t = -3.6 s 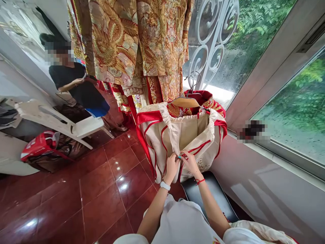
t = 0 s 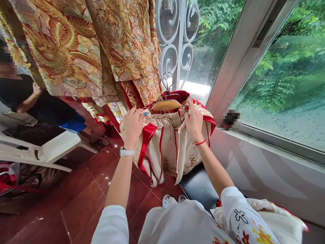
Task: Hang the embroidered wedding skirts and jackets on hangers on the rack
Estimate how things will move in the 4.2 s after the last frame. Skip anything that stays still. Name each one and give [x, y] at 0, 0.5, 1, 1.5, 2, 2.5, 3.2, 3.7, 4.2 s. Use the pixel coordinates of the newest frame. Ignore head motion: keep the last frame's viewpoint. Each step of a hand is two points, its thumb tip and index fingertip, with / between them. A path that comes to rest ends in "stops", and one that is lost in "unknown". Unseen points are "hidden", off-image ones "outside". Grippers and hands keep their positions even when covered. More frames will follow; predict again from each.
cream skirt with red trim: [168, 142] [171, 139] [175, 142] [171, 143] [171, 143] [171, 142] [168, 143] [168, 140] [172, 137]
left hand: [144, 113]/[145, 112] [149, 115]/[149, 112] [189, 105]/[190, 103] [184, 106]/[185, 109] [184, 106]/[186, 108] [185, 104]/[186, 107] [181, 104]/[180, 104] [179, 101]/[180, 106] [169, 143]/[169, 137]
right hand: [189, 114]/[186, 101] [203, 119]/[204, 109] [213, 121]/[219, 119] [212, 122]/[218, 124] [214, 124]/[214, 120] [221, 111]/[225, 118] [189, 120]/[198, 123] [186, 101]/[190, 107] [178, 143]/[180, 144]

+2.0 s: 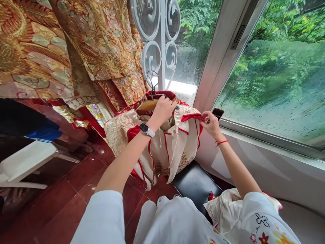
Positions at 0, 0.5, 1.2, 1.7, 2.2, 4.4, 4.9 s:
cream skirt with red trim: [160, 145] [160, 144] [158, 145] [157, 142] [162, 139] [162, 145] [163, 143]
left hand: [171, 106]/[174, 108] [172, 104]/[173, 107] [168, 104]/[167, 104] [166, 101]/[167, 106] [159, 145]/[159, 139] unknown
right hand: [201, 122]/[201, 118] [207, 109]/[210, 116] [177, 120]/[186, 122] [172, 101]/[177, 106] [168, 144]/[170, 144] [169, 146]/[170, 148] [172, 146]/[172, 144]

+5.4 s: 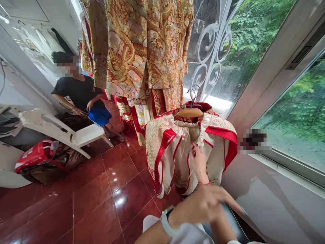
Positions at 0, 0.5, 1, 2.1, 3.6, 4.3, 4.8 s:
left hand: [212, 184]/[222, 190] [190, 161]/[190, 151] [187, 157]/[192, 154] [188, 148]/[189, 145] [143, 147]/[144, 143] [189, 185]/[193, 191] [185, 194]/[188, 203]
right hand: [193, 152]/[192, 145] [193, 149]/[191, 146] [191, 152]/[191, 150] [191, 144]/[194, 145] [186, 153]/[187, 161] [183, 140]/[180, 146] [186, 132]/[179, 138]

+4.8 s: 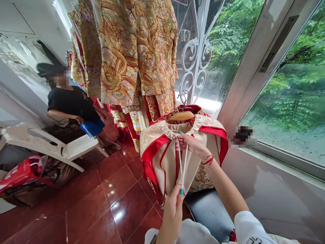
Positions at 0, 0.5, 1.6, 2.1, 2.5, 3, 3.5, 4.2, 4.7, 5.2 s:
left hand: [182, 190]/[186, 199] [188, 186]/[193, 194] [174, 145]/[177, 140] [187, 138]/[192, 136] [149, 136]/[150, 129] [112, 154]/[103, 152] [145, 155]/[140, 147] [181, 148]/[179, 141] [172, 130]/[170, 135] [171, 135]/[173, 127]
right hand: [179, 133]/[174, 139] [187, 148]/[182, 148] [187, 146]/[180, 148] [191, 147]/[184, 149] [192, 150]/[186, 149] [204, 134]/[200, 138] [197, 140]/[192, 136] [191, 136]/[188, 140] [195, 135]/[196, 140] [197, 139]/[194, 139]

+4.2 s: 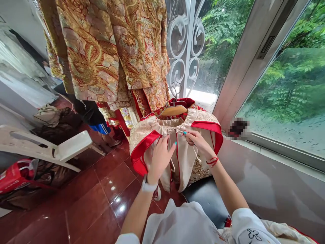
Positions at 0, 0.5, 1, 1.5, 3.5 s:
cream gold-embroidered jacket: [282, 233] [282, 233] [282, 233] [282, 233] outside
left hand: [174, 146]/[171, 139] [162, 128]/[161, 134] [163, 134]/[164, 125] [173, 130]/[176, 125] [164, 191]/[167, 191]
right hand: [183, 133]/[181, 138] [188, 132]/[190, 138] [190, 136]/[188, 136] [169, 129]/[170, 135] outside

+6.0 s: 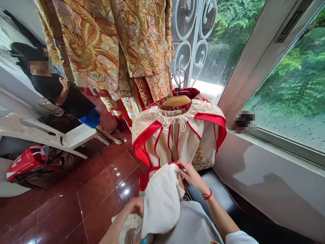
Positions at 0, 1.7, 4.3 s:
cream gold-embroidered jacket: [157, 202] [133, 121] hidden
wooden hanger: [177, 101] [171, 105] hidden
left hand: [142, 227]/[142, 198] [151, 120]/[152, 107] unknown
right hand: [175, 168]/[176, 172] [196, 121]/[190, 114] unknown

